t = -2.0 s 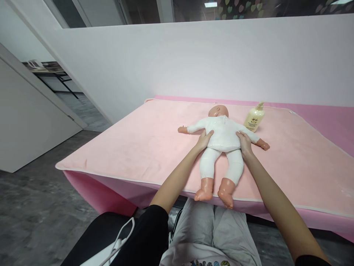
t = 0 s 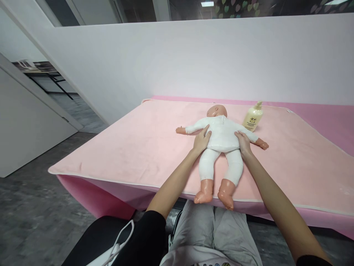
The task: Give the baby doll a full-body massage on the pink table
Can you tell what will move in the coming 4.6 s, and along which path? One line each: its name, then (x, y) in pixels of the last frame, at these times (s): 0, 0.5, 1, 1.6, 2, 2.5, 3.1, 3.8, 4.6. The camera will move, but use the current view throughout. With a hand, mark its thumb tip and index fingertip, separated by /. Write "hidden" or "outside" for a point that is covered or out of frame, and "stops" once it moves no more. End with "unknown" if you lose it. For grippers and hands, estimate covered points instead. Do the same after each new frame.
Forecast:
left hand: (210, 131)/(209, 125) (210, 131)/(209, 125) (210, 132)/(209, 125) (210, 132)/(209, 125) (210, 131)/(209, 125) (219, 145)/(209, 124) (217, 148)/(211, 125) stops

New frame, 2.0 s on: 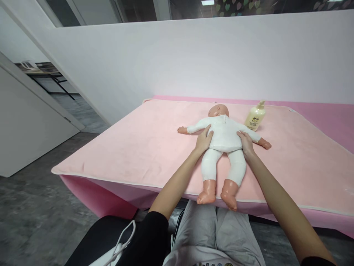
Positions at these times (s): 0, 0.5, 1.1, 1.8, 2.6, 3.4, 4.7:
left hand: (212, 131)/(211, 125) (221, 144)/(211, 124) (219, 148)/(213, 125) stops

